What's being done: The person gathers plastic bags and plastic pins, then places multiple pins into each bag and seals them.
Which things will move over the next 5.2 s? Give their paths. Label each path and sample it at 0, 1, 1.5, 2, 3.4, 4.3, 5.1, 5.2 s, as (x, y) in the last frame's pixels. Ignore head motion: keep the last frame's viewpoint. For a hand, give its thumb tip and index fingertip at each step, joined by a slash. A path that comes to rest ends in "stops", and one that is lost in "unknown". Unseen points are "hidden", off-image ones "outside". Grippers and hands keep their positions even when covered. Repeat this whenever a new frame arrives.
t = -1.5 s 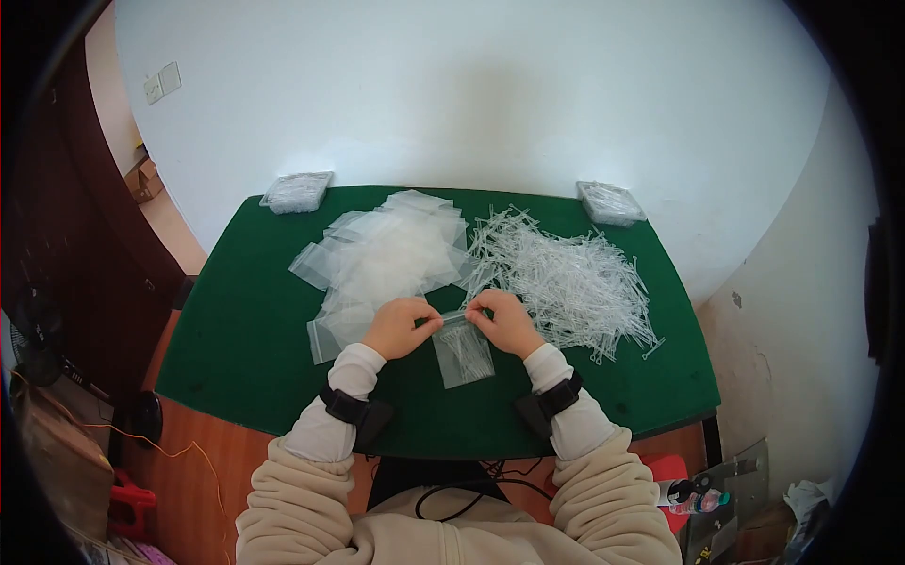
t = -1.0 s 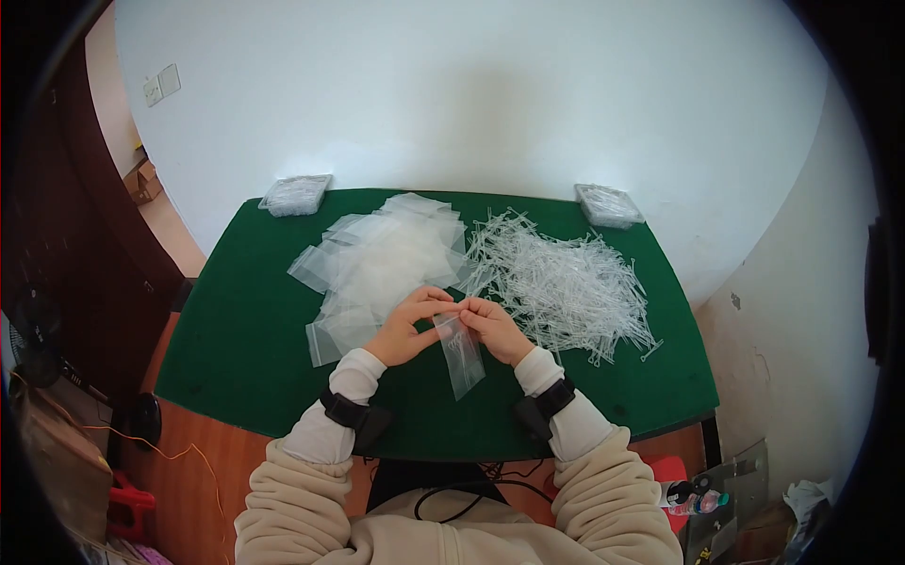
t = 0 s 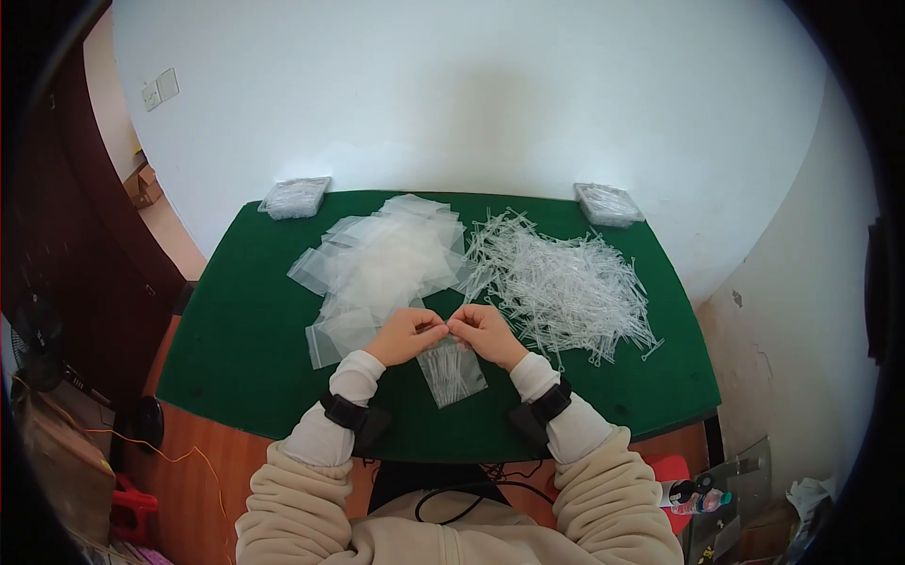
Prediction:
clear zip bag filled with plastic pins: (451, 369) (462, 368) (449, 368) (452, 359) (454, 365) (453, 370) (451, 363) (440, 350)
left hand: (449, 332)/(443, 333) (440, 337)/(435, 334) (443, 336)/(437, 332) (430, 331)/(423, 330) (427, 337)/(423, 329) (441, 341)/(435, 338) (439, 335)/(433, 332) (432, 325)/(427, 323)
right hand: (450, 323)/(451, 329) (453, 336)/(455, 333) (458, 331)/(462, 328) (467, 323)/(469, 321) (468, 330)/(469, 330) (451, 335)/(457, 331) (463, 326)/(465, 322) (479, 305)/(482, 302)

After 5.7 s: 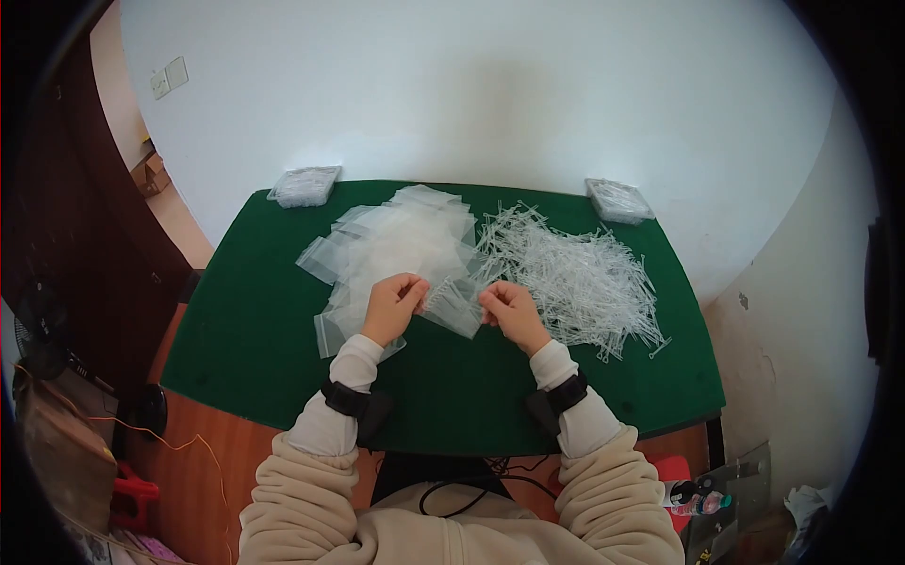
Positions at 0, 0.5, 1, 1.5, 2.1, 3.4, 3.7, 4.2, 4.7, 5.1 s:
clear zip bag filled with plastic pins: (452, 304) (452, 293) (310, 213) (291, 221) stops
small bunch of clear plastic pins: hidden hidden hidden hidden hidden hidden hidden hidden (446, 307) (428, 293)
left hand: (426, 286)/(426, 293) (427, 285)/(432, 288) (291, 219)/(296, 220) (274, 211)/(263, 212) (358, 307)/(345, 267) (452, 289)/(430, 258) (467, 301)/(454, 272) (457, 289)/(449, 289) (452, 291)/(456, 299) (417, 276)/(430, 281)
right hand: (478, 299)/(480, 306) (477, 306)/(477, 304) (455, 328)/(454, 322) (456, 331)/(453, 325) (478, 311)/(484, 301) (521, 286)/(513, 272) (479, 288)/(476, 278) (511, 285)/(505, 280) (449, 321)/(448, 316) (466, 320)/(466, 313)

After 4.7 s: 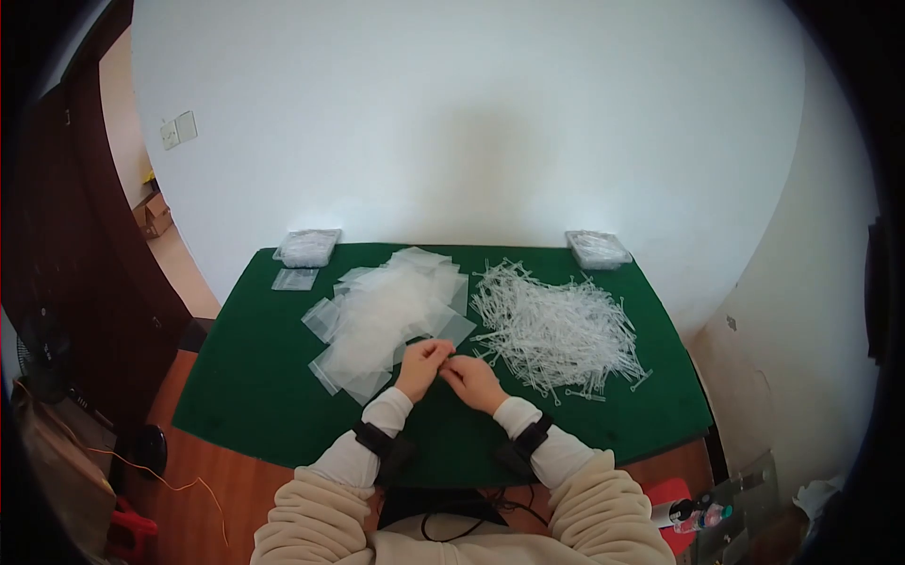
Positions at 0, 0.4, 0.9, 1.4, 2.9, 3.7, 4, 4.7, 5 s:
small bunch of clear plastic pins: (441, 359) (425, 347) (428, 346) (431, 346) (460, 362) (459, 363) (459, 363) (442, 352) (442, 352)
left hand: (446, 345)/(450, 352) (415, 333)/(427, 337) (426, 338)/(436, 341) (430, 340)/(443, 344) (456, 357)/(465, 368) (460, 363)/(458, 375) (458, 362)/(462, 371) (444, 349)/(455, 352) (445, 349)/(455, 352)
right hand: (444, 371)/(444, 367) (460, 369)/(459, 363) (475, 370)/(471, 365) (467, 353)/(466, 349) (465, 357)/(465, 347) (464, 362)/(462, 356) (465, 360)/(467, 352) (487, 367)/(494, 366) (487, 371)/(492, 370)

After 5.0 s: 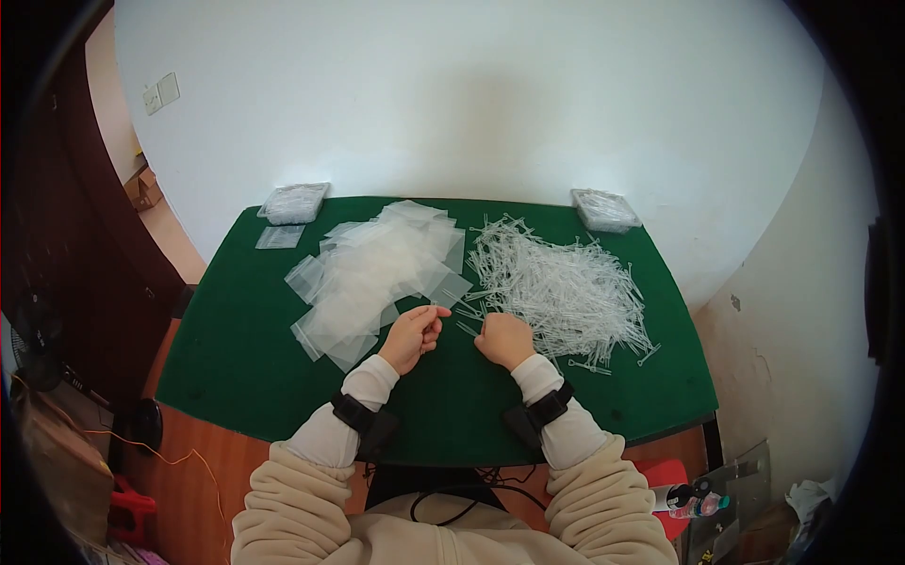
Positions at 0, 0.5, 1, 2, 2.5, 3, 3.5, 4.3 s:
small bunch of clear plastic pins: (433, 314) (430, 313) (434, 315) (434, 313) (427, 312) (424, 312) (433, 313) (453, 322)
left hand: (436, 310)/(448, 314) (430, 307)/(444, 313) (434, 311)/(447, 316) (432, 308)/(446, 311) (422, 303)/(438, 306) (420, 302)/(431, 308) (430, 305)/(440, 315) (455, 325)/(460, 336)
right hand: (483, 336)/(488, 334) (462, 328)/(458, 303) (461, 323)/(461, 297) (449, 328)/(445, 321) (438, 338)/(436, 335) (438, 349)/(434, 344) (443, 331)/(443, 323) (459, 315)/(460, 313)

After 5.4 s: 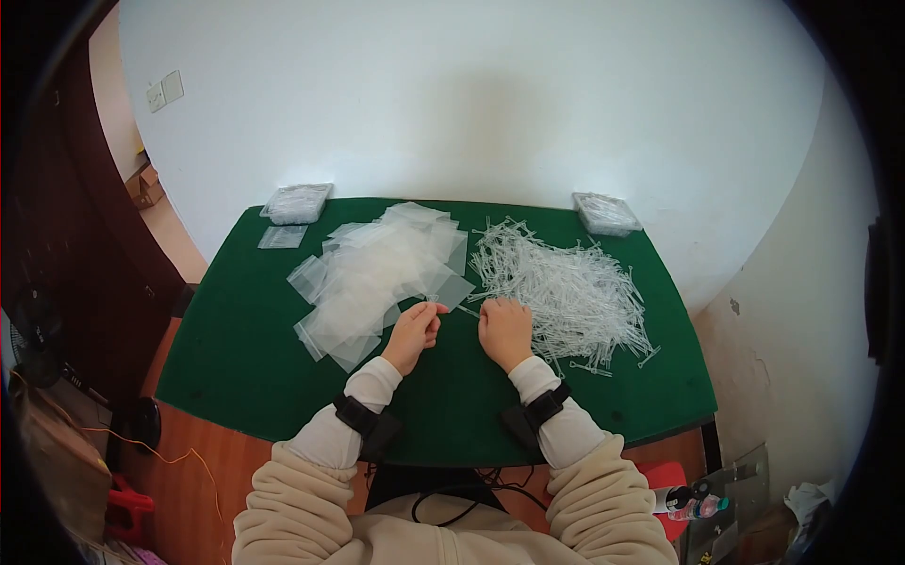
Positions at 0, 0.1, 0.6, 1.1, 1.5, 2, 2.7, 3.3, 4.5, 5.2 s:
small bunch of clear plastic pins: (433, 308) (430, 307) (420, 301) (435, 312) (446, 321) (455, 324) (456, 324) (454, 327) (434, 313) (404, 293)
left hand: (434, 307)/(446, 312) (432, 304)/(444, 309) (419, 298)/(432, 300) (435, 311)/(440, 311) (445, 321)/(451, 326) (450, 323)/(458, 329) (456, 328)/(464, 335) (454, 326)/(464, 334) (434, 308)/(446, 316) (405, 291)/(418, 292)
right hand: (486, 316)/(486, 316) (484, 314)/(485, 315) (475, 315)/(474, 316) (455, 337)/(454, 333) (457, 329)/(461, 322) (472, 312)/(470, 304) (468, 313)/(469, 304) (463, 318)/(464, 309) (480, 328)/(483, 328) (466, 322)/(464, 320)

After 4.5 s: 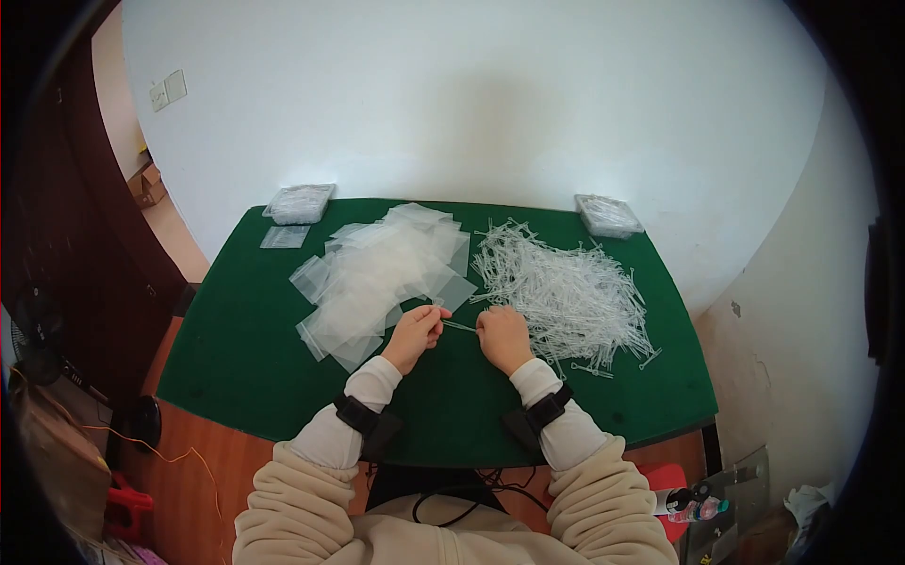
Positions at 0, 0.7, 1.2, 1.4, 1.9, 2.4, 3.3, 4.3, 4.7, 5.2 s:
small bunch of clear plastic pins: (437, 314) (406, 293) (447, 322) (451, 323) (455, 330) (457, 332) (459, 333) (460, 334) (441, 318) (430, 312)
left hand: (437, 309)/(449, 317) (407, 292)/(421, 292) (444, 318)/(455, 323) (447, 320)/(459, 328) (456, 329)/(468, 334) (459, 336)/(465, 338) (461, 335)/(469, 340) (461, 336)/(470, 341) (445, 314)/(455, 319) (432, 304)/(443, 310)
right hand: (482, 329)/(485, 329) (468, 323)/(467, 321) (460, 327)/(458, 322) (465, 319)/(463, 312) (468, 318)/(468, 308) (463, 324)/(463, 315) (460, 325)/(464, 311) (472, 312)/(477, 300) (490, 325)/(494, 319) (497, 326)/(501, 322)

